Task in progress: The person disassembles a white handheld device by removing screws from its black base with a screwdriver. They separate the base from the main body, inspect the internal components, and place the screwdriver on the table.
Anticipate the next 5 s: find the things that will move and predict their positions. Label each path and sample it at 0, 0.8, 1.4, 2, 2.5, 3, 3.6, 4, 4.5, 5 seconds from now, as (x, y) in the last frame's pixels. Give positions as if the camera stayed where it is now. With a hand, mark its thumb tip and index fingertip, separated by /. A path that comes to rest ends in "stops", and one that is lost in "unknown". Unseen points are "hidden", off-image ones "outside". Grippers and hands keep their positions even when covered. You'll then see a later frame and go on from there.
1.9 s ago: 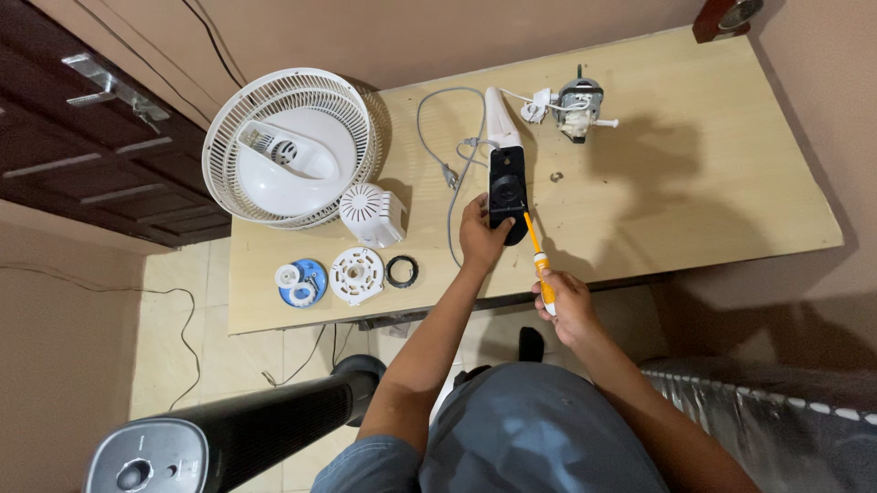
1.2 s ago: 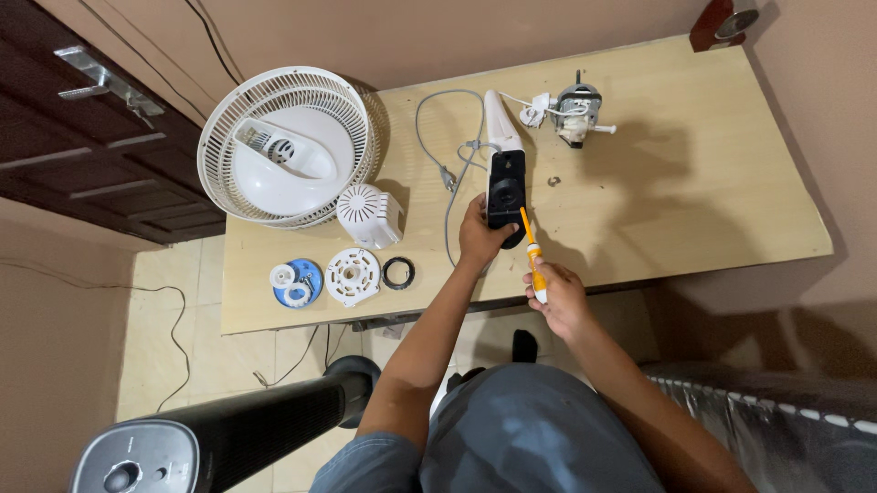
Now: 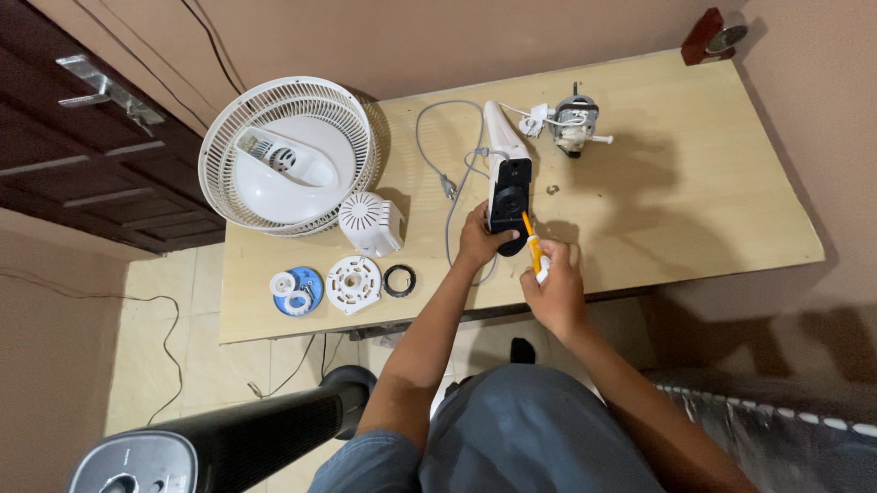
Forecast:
white fan body with black base plate: (511, 189) (520, 153) (520, 150) (528, 149) (523, 148) stops
orange and white screwdriver: (534, 246) (562, 162) (565, 106) (572, 121) (555, 125) (550, 122) (550, 123) (551, 118) (551, 125) (551, 126)
left hand: (517, 236)/(501, 204) (528, 186)/(509, 174) (529, 182)/(512, 180) (539, 176)/(528, 174) (531, 179)/(524, 177) (529, 178)/(523, 175) (528, 179)/(524, 175) (528, 180)/(521, 176) (526, 180)/(517, 178) (528, 181)/(525, 178)
right hand: (530, 271)/(544, 243) (563, 176)/(570, 142) (553, 145)/(547, 115) (568, 140)/(582, 96) (570, 133)/(542, 102) (579, 121)/(533, 77) (575, 117)/(543, 59) (546, 130)/(538, 94) (550, 132)/(554, 106) (560, 144)/(539, 126)

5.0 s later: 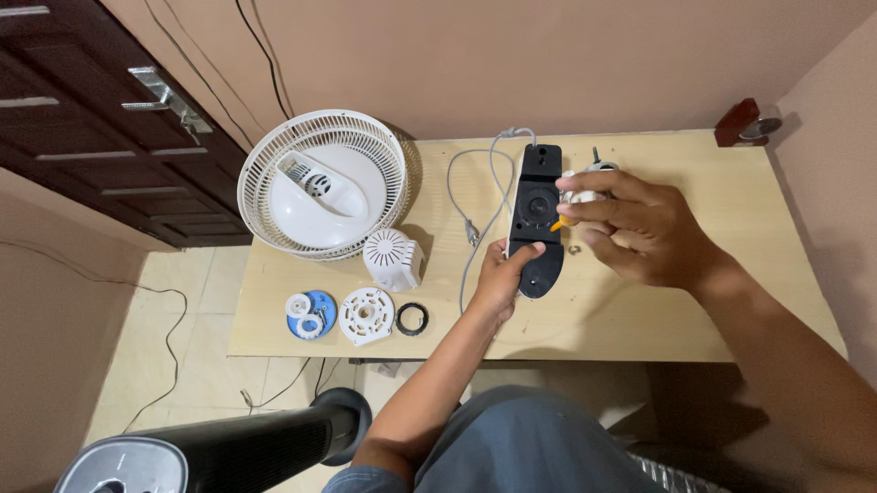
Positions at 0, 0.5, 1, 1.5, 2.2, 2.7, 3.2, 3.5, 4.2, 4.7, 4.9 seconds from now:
left hand: (540, 245)/(537, 239) (541, 245)/(533, 237) (538, 246)/(510, 229) stops
right hand: (577, 230)/(560, 212) (571, 218)/(588, 190) (570, 222)/(560, 197) (595, 216)/(563, 183) (575, 215)/(557, 173) (593, 213)/(566, 175) (558, 216)/(568, 178) (588, 213)/(561, 170) (586, 216)/(570, 178) (565, 213)/(567, 176) (601, 214)/(579, 175)

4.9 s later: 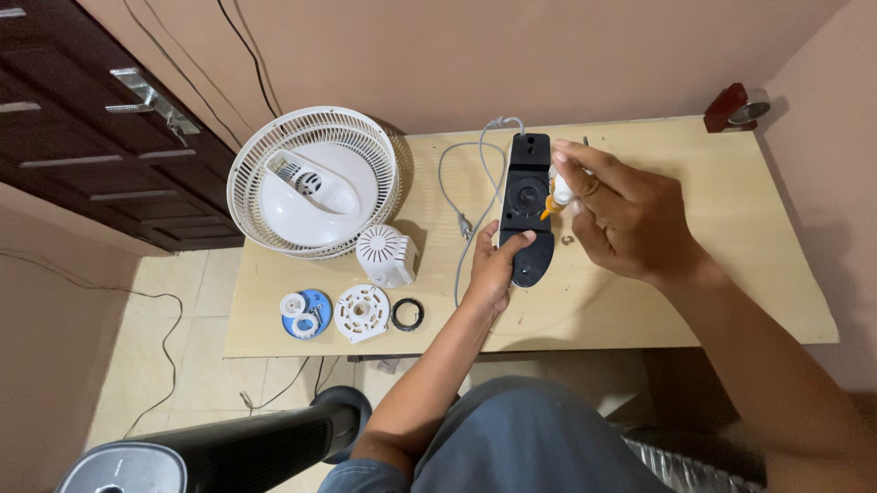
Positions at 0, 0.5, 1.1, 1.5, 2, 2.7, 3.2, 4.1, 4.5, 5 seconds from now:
right hand: (587, 200)/(564, 161) (553, 195)/(565, 172) (574, 208)/(552, 175) (551, 209)/(552, 165) (567, 201)/(557, 160) (567, 197)/(563, 161) (563, 198)/(564, 179) (567, 203)/(566, 178) (548, 212)/(569, 183) (555, 206)/(570, 188)

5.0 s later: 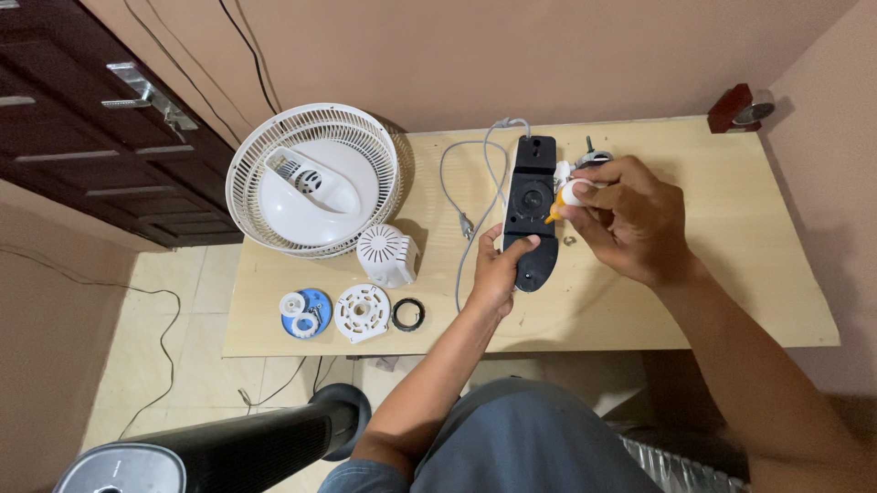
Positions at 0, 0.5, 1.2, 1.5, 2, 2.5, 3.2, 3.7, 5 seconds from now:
right hand: (562, 207)/(578, 190) (572, 208)/(575, 189) (568, 212)/(575, 183) (569, 212)/(578, 184) (567, 212)/(577, 190) (549, 209)/(585, 183) (547, 206)/(587, 176) (571, 220)/(561, 191) (546, 227)/(568, 180)

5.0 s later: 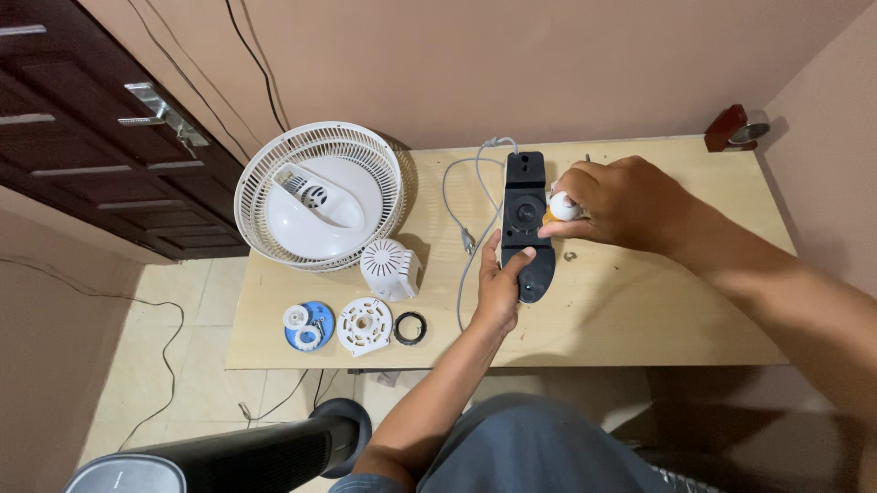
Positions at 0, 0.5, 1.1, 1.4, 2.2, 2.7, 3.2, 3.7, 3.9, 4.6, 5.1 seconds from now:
white fan body with black base plate: (525, 219) (525, 220) (526, 219) (526, 220) (526, 222) (522, 236) (530, 267) stops
orange and white screwdriver: (558, 211) (552, 221) (559, 211) (556, 218) (557, 217) (617, 220) (635, 269) (567, 272) (564, 269) (591, 274) (571, 338)
left hand: (530, 253)/(505, 229) (531, 252)/(507, 230) (531, 253)/(506, 231) (530, 252)/(506, 230) (528, 255)/(504, 230) (536, 277)/(501, 245) (547, 312)/(508, 272) (548, 310)/(511, 272) (545, 310)/(511, 271) (537, 310)/(495, 278) (420, 326)/(421, 314)
right hand: (545, 241)/(566, 196) (558, 239)/(538, 217) (549, 234)/(557, 190) (570, 226)/(540, 190) (544, 237)/(568, 202) (639, 236)/(671, 199) (622, 304)/(608, 279) (551, 288)/(550, 287) (548, 286)/(549, 286) (571, 289)/(569, 286) (556, 356)/(557, 357)

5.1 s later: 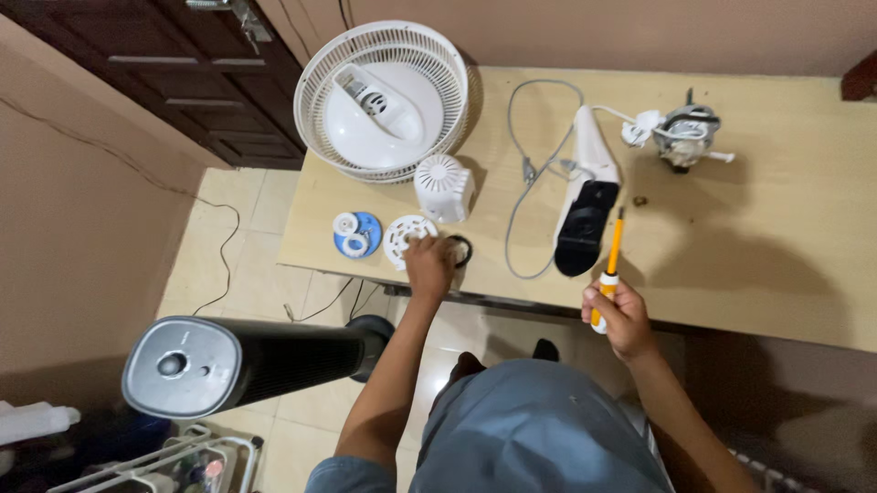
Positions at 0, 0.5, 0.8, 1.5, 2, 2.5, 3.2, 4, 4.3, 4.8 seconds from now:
orange and white screwdriver: (608, 277) (525, 317) (511, 333) (509, 335) (575, 335) (586, 336) (560, 294) (559, 279) (560, 278) (558, 269)
left hand: (453, 254)/(454, 242) (448, 253)/(449, 254) (445, 248)/(442, 249) (489, 261)/(493, 262) (547, 267)/(545, 262) (560, 261)/(565, 259) (546, 241)/(550, 234) stops
right hand: (590, 293)/(590, 294) (508, 335)/(512, 337) (494, 350)/(499, 350) (501, 351)/(503, 355) (566, 351)/(569, 356) (580, 350)/(577, 356) (559, 308)/(559, 298) (560, 285)/(555, 283) (560, 281)/(554, 280) (562, 270)/(555, 274)

